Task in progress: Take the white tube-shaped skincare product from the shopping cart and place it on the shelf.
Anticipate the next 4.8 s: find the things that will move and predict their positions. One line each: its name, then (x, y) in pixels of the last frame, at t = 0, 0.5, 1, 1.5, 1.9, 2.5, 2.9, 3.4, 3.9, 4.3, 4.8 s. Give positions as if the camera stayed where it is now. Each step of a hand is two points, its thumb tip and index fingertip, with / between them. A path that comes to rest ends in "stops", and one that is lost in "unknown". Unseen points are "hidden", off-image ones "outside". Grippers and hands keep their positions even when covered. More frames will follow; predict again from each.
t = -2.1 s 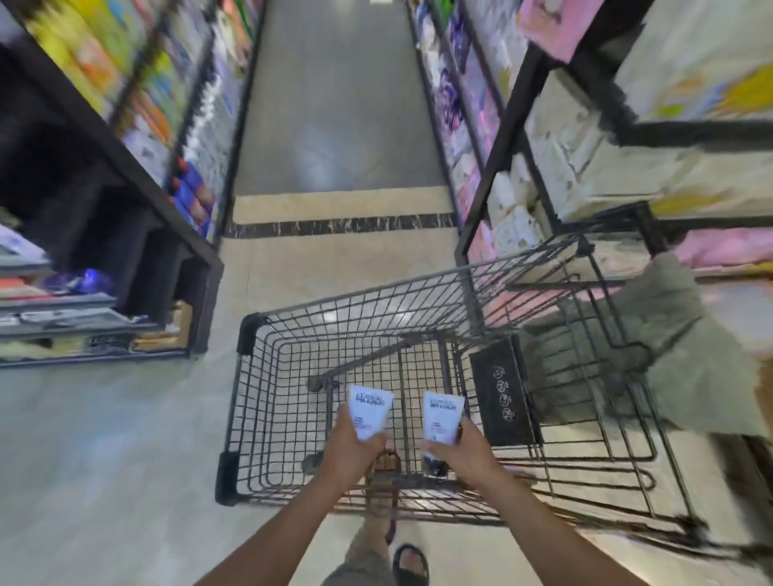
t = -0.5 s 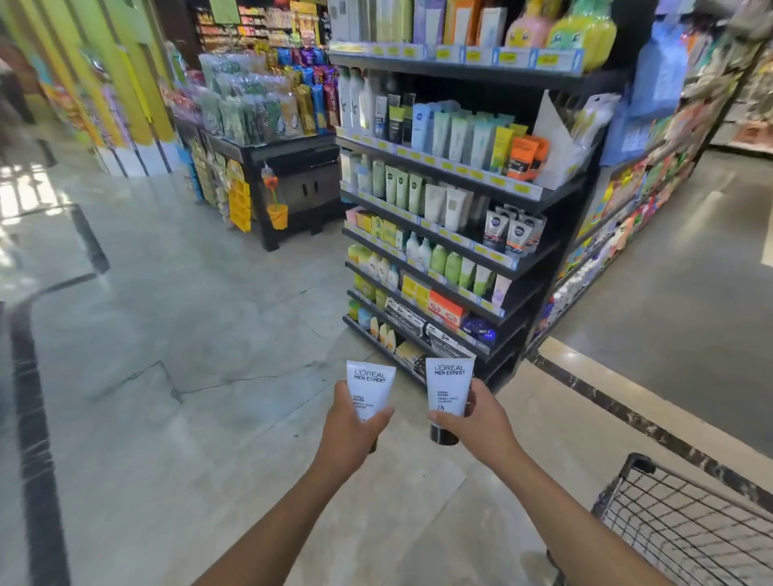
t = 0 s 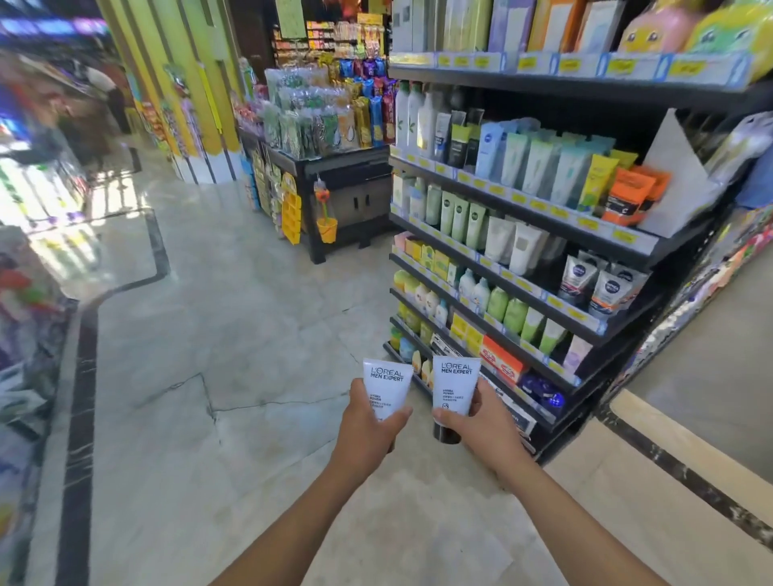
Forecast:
white L'Oreal Men Expert tube: (453, 393) (472, 313) (527, 273) (656, 209) (691, 196) (674, 202) (686, 184) stops
white L'Oreal Men Expert tube: (385, 393) (418, 311) (472, 261) (531, 244) (548, 236) (550, 237) (575, 233) (648, 199) (677, 191) (665, 208) (662, 206)
left hand: (409, 405)/(379, 398) (438, 321)/(413, 312) (486, 268)/(472, 253) (543, 253)/(530, 239) (562, 244)/(547, 231) (564, 246)/(548, 232) (588, 244)/(572, 228) (651, 217)/(647, 187) (617, 186)/(648, 159) (637, 179)/(646, 181) (647, 174)/(651, 179)
right hand: (434, 412)/(455, 385) (455, 329)/(476, 308) (510, 280)/(538, 268) (625, 217)/(666, 206) (659, 205)/(698, 194) (641, 209)/(684, 199) (660, 203)/(697, 196) (658, 187)/(661, 182) (685, 175)/(690, 174) (674, 197)/(673, 193) (682, 189)/(672, 192)

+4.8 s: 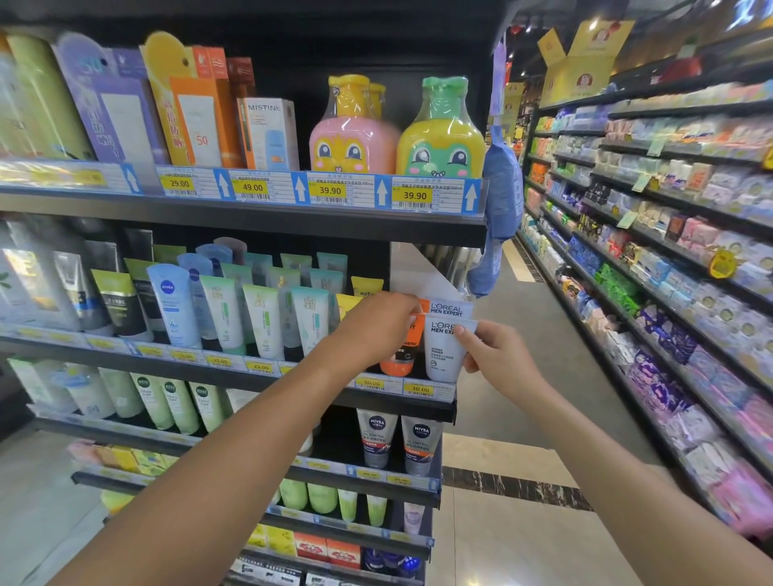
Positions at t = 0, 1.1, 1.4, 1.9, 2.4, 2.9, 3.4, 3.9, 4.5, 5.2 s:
left hand: (412, 312)/(416, 313) (306, 289)/(316, 281) (309, 293)/(318, 289) (247, 274)/(263, 259) (218, 288)/(225, 290) (206, 279)/(227, 268) (104, 271)/(121, 260) (105, 270)/(119, 275) (71, 257)/(81, 258) outside
right hand: (458, 326)/(448, 329) (364, 290)/(367, 303) (362, 291)/(364, 303) (329, 290)/(338, 272) (268, 283)/(285, 300) (260, 289)/(274, 292) (171, 268)/(178, 263) (175, 268)/(179, 280) (111, 262)/(123, 279) (53, 281)/(61, 282)

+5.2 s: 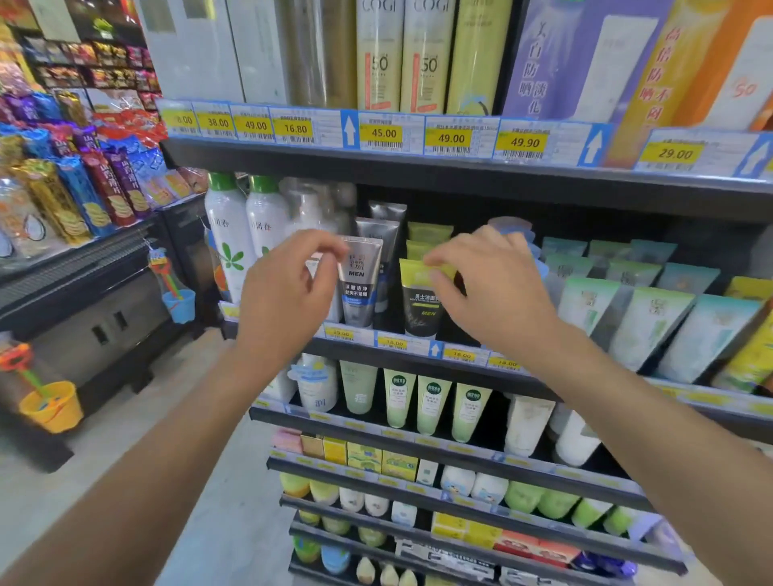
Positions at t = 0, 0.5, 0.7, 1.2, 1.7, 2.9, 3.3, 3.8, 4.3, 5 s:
left hand: (325, 269)/(341, 266) (369, 417)/(341, 396) (372, 408)/(345, 395) (370, 411)/(344, 400) (381, 438)/(365, 419) (397, 418)/(385, 419) (394, 434)/(384, 422) (475, 455)/(446, 416) (478, 435)/(450, 419) (480, 437)/(461, 437)
right hand: (435, 285)/(428, 283) (394, 475)/(397, 451) (401, 477)/(402, 459) (432, 459)/(436, 433) (418, 434)/(429, 433) (420, 425)/(435, 434) (445, 438)/(453, 430) (513, 450)/(550, 441) (508, 445)/(531, 441) (515, 449)/(528, 441)

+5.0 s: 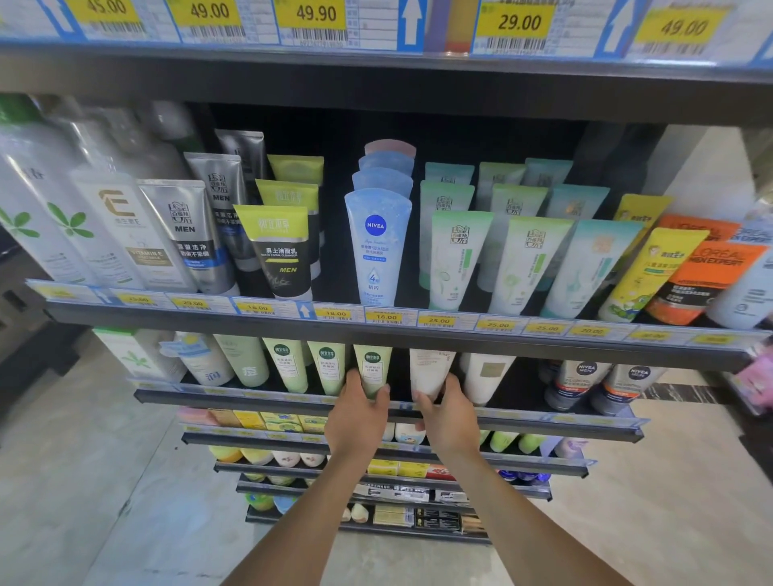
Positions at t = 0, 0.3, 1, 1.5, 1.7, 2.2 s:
left hand: (384, 384)/(365, 387) (381, 389)/(356, 376) (504, 450)/(491, 417) (583, 401)/(551, 382) (578, 394)/(553, 379) (581, 404)/(558, 389)
right hand: (418, 393)/(430, 383) (415, 392)/(429, 386) (575, 427)/(595, 419) (610, 403)/(641, 393) (610, 393)/(630, 394) (611, 402)/(622, 395)

